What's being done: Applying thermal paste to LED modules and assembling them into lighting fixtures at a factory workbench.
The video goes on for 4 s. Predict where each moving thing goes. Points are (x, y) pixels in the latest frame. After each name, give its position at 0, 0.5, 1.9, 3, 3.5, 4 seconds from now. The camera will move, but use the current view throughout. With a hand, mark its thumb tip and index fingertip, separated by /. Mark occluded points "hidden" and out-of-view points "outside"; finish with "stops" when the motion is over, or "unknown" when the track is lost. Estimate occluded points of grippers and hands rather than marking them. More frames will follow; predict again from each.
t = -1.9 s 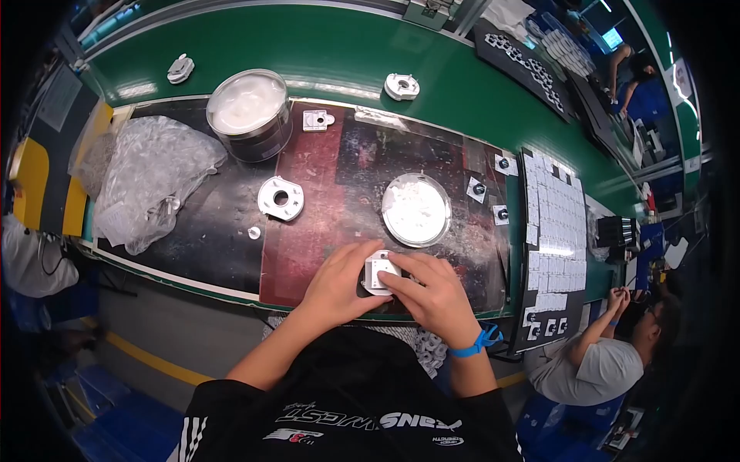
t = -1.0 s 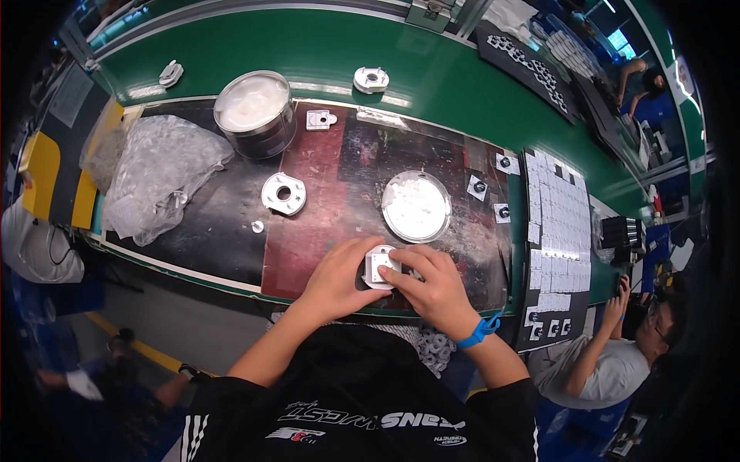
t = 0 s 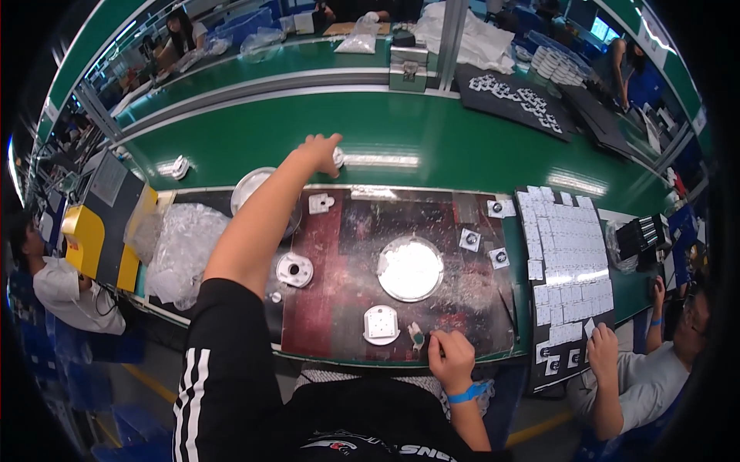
white round fixture housing: (335, 158) (368, 217) stops
white flat-headed pin: (275, 297) (275, 297) (275, 297) (424, 318) (400, 266) hidden
left hand: (331, 177)/(334, 140) (353, 230)/(372, 205) (374, 344)/(373, 301) (385, 347)/(375, 323) (383, 342)/(379, 303) (383, 345)/(378, 304)
right hand: (433, 338)/(434, 335) (429, 335)/(431, 332) (389, 341)/(382, 323) (407, 324)/(403, 316) (401, 265)/(403, 258) (395, 264)/(398, 262)

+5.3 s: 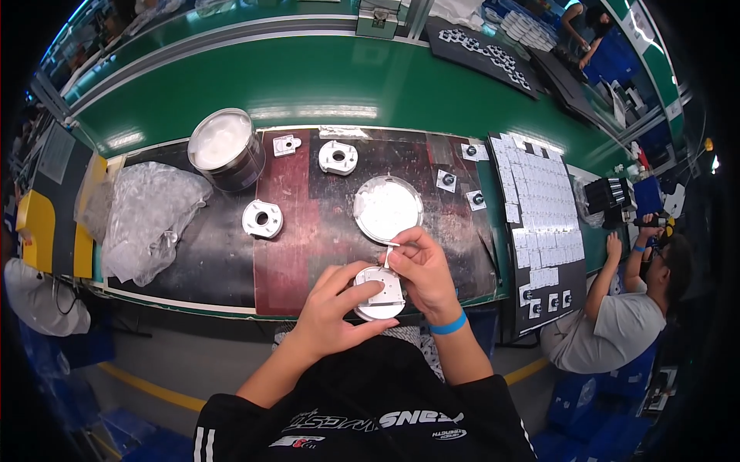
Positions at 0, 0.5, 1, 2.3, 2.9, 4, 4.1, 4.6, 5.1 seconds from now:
white round fixture housing: (379, 296) (378, 298) (377, 296) (374, 97) (328, 89) stops
white round fixture housing: (338, 157) (338, 157) (338, 157) (338, 157) (342, 161) (341, 270) stops
square white LED module: (382, 289) (381, 292) (380, 289) (374, 92) (328, 84) stops
square white LED module: (476, 200) (476, 200) (476, 200) (476, 200) (476, 200) (385, 286) (384, 286) (353, 315) (349, 272)
white flat-headed pin: (388, 252) (385, 255) (380, 268) (374, 83) (329, 74) stops
left hand: (388, 323)/(380, 284) (387, 326)/(380, 285) (388, 325)/(378, 285) (376, 120)/(361, 85) (333, 180)/(348, 149) (380, 307)/(371, 284) (378, 307)/(370, 287) (342, 313)/(341, 307) (353, 310)/(328, 249)
right hand: (390, 257)/(392, 241) (385, 259)/(389, 244) (397, 272)/(381, 264) (424, 279)/(422, 273) (424, 280)/(422, 275) (396, 284)/(398, 267) (389, 293)/(391, 275) (383, 318)/(379, 296) (364, 292)/(353, 276)

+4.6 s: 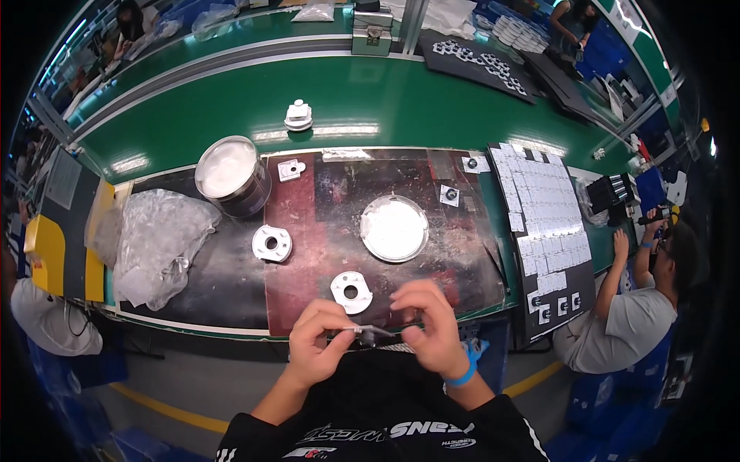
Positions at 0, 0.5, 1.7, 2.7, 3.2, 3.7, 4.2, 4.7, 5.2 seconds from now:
white round fixture housing: (350, 292) (351, 292) (352, 297) (359, 288) (361, 270) (361, 270) (361, 270) (361, 270) (366, 274)
square white LED module: (365, 333) (359, 291) (353, 294) (359, 285) (361, 266) (361, 266) (361, 266) (361, 266) (367, 270)
white flat-headed pin: hidden hidden hidden hidden hidden hidden (364, 312) (384, 273) (396, 228)
small green and white hand tool: (409, 315) hidden hidden hidden (409, 300) stops
left hand: (354, 331)/(353, 325) (365, 327)/(338, 269) (358, 314)/(350, 275) (365, 304)/(359, 262) (290, 287)/(277, 268) (185, 263)/(181, 262) (363, 317)/(355, 320) (364, 308)/(351, 285) (369, 299)/(353, 253)
right hand: (394, 334)/(390, 312) (375, 310)/(364, 294) (368, 311)/(354, 297) (372, 296)/(362, 281) (402, 299)/(400, 280) (401, 301)/(397, 294) (372, 306)/(363, 294) (391, 279)/(393, 268) (400, 227)/(401, 222)

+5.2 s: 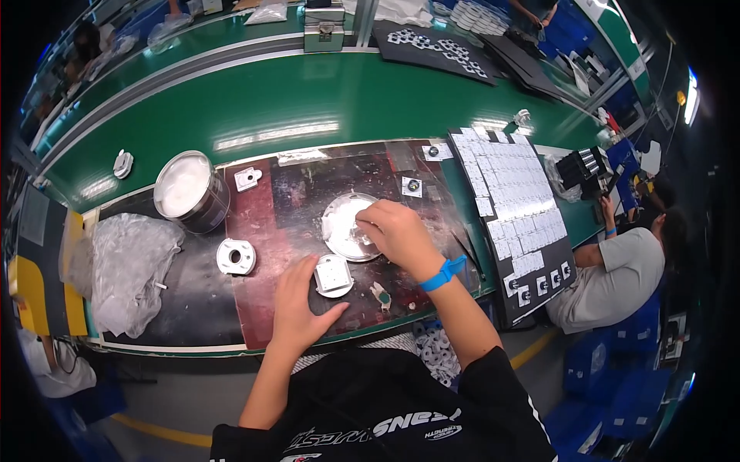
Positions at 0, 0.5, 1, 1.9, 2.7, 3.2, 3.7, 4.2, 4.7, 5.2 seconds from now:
white round fixture housing: (333, 277) (332, 279) (333, 278) (334, 287) (335, 285) (338, 291) (344, 293) (349, 294) (344, 297) (322, 268)
square white LED module: (333, 274) (333, 275) (334, 276) (334, 281) (335, 280) (340, 286) (345, 287) (350, 288) (346, 292) (321, 262)
white flat-headed pin: (357, 228) (351, 226) (343, 226) (360, 224) (340, 220) (351, 254) (346, 256) (358, 257) (346, 272) (316, 244)
left hand: (340, 301)/(316, 258) (344, 297)/(322, 256) (344, 298)/(322, 256) (344, 308)/(328, 280) (345, 306)/(328, 278) (346, 314)/(332, 286) unknown
right hand: (362, 226)/(362, 221) (354, 221)/(355, 215) (342, 222)/(344, 218) (354, 235)/(349, 219) (340, 226)/(337, 212) (347, 254)/(343, 239) (340, 257)/(337, 244) (351, 268)/(347, 258) (354, 273)/(338, 269) (396, 275)/(389, 268)

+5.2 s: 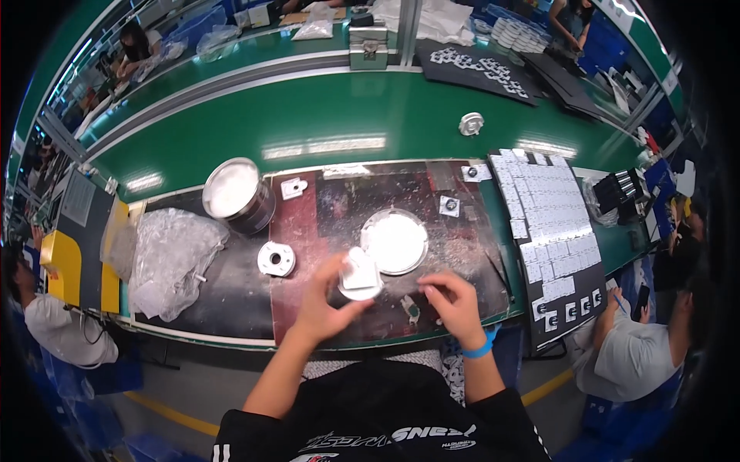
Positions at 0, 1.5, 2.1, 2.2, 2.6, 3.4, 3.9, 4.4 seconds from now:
white round fixture housing: (360, 278) (315, 140) stops
white round fixture housing: (471, 124) (404, 181) (368, 294) (368, 294) (368, 294) (373, 300) stops
square white LED module: (360, 273) (314, 136) stops
square white LED module: (450, 206) (450, 206) (449, 209) (432, 231) (394, 314) (373, 296) stops
white flat-headed pin: (356, 255) (313, 126) stops
left hand: (370, 301)/(349, 257) (394, 190)/(377, 181) (362, 309)/(348, 301) (367, 318)/(353, 303) (382, 321)/(379, 316) (381, 319)/(365, 273) (380, 319)/(366, 276) (380, 319)/(370, 280)
right hand: (428, 290)/(422, 283) (434, 303)/(433, 296) (449, 219)/(451, 206) (433, 245)/(436, 228) (399, 332)/(412, 305) (386, 309)/(378, 296) (386, 313)/(375, 302) (390, 314)/(378, 301)

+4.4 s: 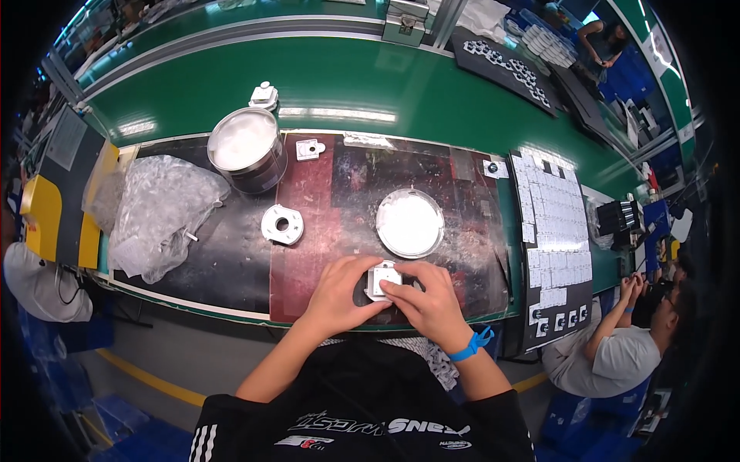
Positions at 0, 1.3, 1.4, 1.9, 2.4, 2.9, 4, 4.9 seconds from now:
white round fixture housing: (383, 282) (383, 278) (382, 280) (383, 282) (383, 282) (383, 282) (385, 285) (397, 302)
square white LED module: (385, 280) (385, 276) (384, 276) (383, 277) (383, 277) (385, 278) (386, 280) (399, 296)
white flat-headed pin: (192, 237) (192, 237) (192, 237) (188, 234) (366, 329) (409, 251) (414, 236) (408, 263)
left hand: (382, 302)/(379, 260) (382, 300)/(373, 257) (384, 300)/(375, 258) (191, 235)/(185, 230) (354, 330)/(359, 326) (391, 305)/(379, 266) (394, 309)/(383, 264) (402, 331)/(404, 290)
right hand: (395, 298)/(386, 284) (398, 300)/(382, 282) (398, 303)/(384, 283) (406, 323)/(405, 304) (372, 342)/(378, 331) (410, 257)/(415, 250) (413, 245)/(410, 229) (410, 265)/(409, 249)

